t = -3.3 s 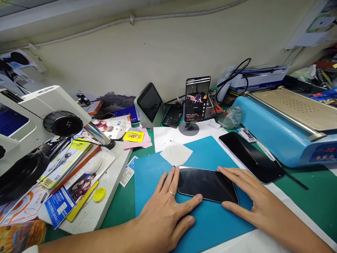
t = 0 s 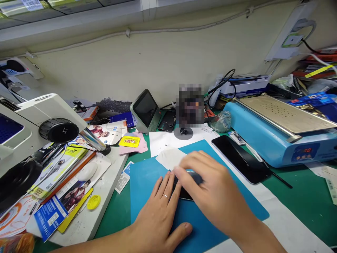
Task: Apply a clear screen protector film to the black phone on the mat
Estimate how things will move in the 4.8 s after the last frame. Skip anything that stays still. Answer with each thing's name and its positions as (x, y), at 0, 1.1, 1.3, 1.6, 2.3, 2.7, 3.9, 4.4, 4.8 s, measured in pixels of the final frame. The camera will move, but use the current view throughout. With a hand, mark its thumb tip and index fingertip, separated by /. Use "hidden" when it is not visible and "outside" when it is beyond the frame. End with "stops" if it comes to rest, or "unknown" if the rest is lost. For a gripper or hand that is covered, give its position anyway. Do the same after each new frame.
white cleaning wipe: (170, 158) (188, 177) (187, 173) (191, 177) (205, 183) (217, 191) (213, 174) stops
right hand: (180, 172)/(181, 182) (190, 195)/(187, 175) (186, 198)/(185, 176) (186, 209)/(188, 182) (195, 212)/(195, 185) (211, 224)/(216, 190) (208, 202)/(211, 174) stops

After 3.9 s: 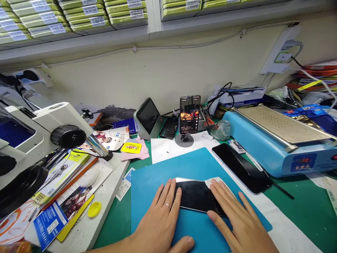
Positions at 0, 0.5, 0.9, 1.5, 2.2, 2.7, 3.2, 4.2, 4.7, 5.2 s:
white cleaning wipe: (213, 183) (214, 183) (213, 183) (215, 190) (215, 194) (216, 194) (212, 188) (212, 189) (198, 184) (186, 190)
left hand: (191, 238)/(185, 189) (191, 239)/(185, 189) (191, 240)/(185, 189) (191, 239)/(185, 188) (190, 238)/(185, 188) (191, 239)/(186, 188) (190, 238)/(185, 188) (190, 238)/(185, 188) (190, 238)/(185, 189) (183, 232)/(180, 184)
right hand: (209, 212)/(211, 183) (209, 211)/(210, 182) (209, 213)/(210, 183) (211, 229)/(208, 195) (203, 233)/(203, 195) (206, 232)/(205, 195) (202, 222)/(200, 189) (203, 225)/(201, 192) (182, 217)/(189, 186) (177, 225)/(176, 194)

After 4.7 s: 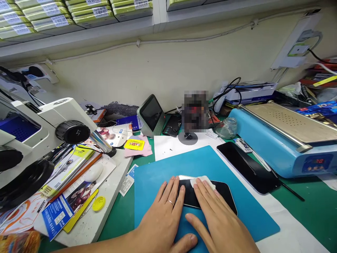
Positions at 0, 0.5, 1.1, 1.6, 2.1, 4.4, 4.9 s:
white cleaning wipe: (202, 183) (190, 188) (216, 184) (210, 183) (203, 189) (223, 190) (219, 182)
left hand: (194, 236)/(189, 187) (186, 230)/(184, 182) (191, 234)/(185, 182) (193, 236)/(188, 186) (193, 232)/(187, 184) (193, 236)/(188, 185) (193, 237)/(188, 186)
right hand: (186, 215)/(193, 184) (181, 222)/(179, 191) (211, 218)/(210, 185) (204, 215)/(204, 182) (187, 224)/(191, 190) (211, 228)/(205, 191) (203, 214)/(204, 181)

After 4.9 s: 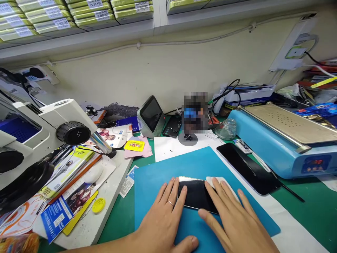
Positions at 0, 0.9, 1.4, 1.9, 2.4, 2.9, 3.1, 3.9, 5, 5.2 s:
white cleaning wipe: (219, 183) (194, 193) (209, 188) (209, 190) (219, 164) stops
left hand: (193, 239)/(189, 187) (189, 234)/(184, 183) (193, 236)/(185, 184) (192, 236)/(185, 183) (192, 237)/(182, 181) (194, 239)/(183, 180) (193, 238)/(184, 180) (193, 240)/(185, 182) stops
right hand: (203, 216)/(204, 182) (186, 240)/(187, 195) (189, 226)/(197, 187) (223, 201)/(201, 191) (186, 201)/(180, 185) (185, 193)/(184, 192) (186, 192)/(184, 191) (190, 191)/(185, 192) (193, 188)/(185, 188) (194, 188)/(185, 188)

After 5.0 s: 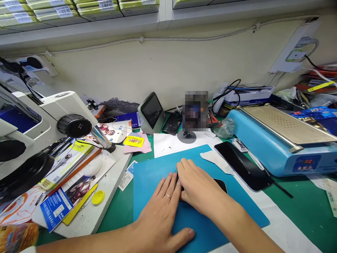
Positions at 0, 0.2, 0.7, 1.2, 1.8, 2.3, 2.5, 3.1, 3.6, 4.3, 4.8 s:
white cleaning wipe: (216, 161) (216, 161) (216, 161) (212, 159) (208, 157) (205, 189) (208, 190) (211, 195) (220, 197) (217, 186) (215, 186)
clear screen protector: hidden hidden hidden (186, 146) (182, 155) stops
left hand: (191, 230)/(185, 178) (191, 231)/(185, 178) (189, 230)/(185, 178) (192, 231)/(182, 176) (194, 234)/(185, 179) (192, 232)/(185, 179) (193, 232)/(184, 180) (188, 225)/(185, 181) (188, 224)/(186, 180) (190, 228)/(186, 182) (191, 230)/(187, 182)
right hand: (191, 183)/(183, 182) (192, 183)/(183, 183) (190, 183)/(182, 183) (194, 154)/(194, 130) (212, 157)/(210, 161) (205, 212)/(203, 188) (188, 226)/(199, 187) (193, 228)/(196, 192) (196, 223)/(204, 187) (192, 207)/(200, 180) (194, 206)/(198, 182)

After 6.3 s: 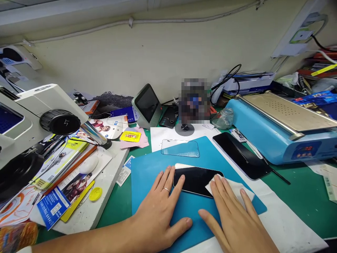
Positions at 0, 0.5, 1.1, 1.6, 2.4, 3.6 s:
white cleaning wipe: (231, 190) (221, 186) (216, 178) (192, 174) (199, 181) (228, 184)
left hand: (191, 221)/(186, 177) (189, 221)/(186, 177) (190, 221)/(184, 174) (187, 211)/(179, 170) (191, 221)/(180, 172) (190, 219)/(179, 171)
right hand: (203, 214)/(207, 180) (193, 210)/(201, 180) (187, 203)/(195, 171) (177, 195)/(172, 171) (180, 209)/(180, 176) (201, 209)/(213, 176)

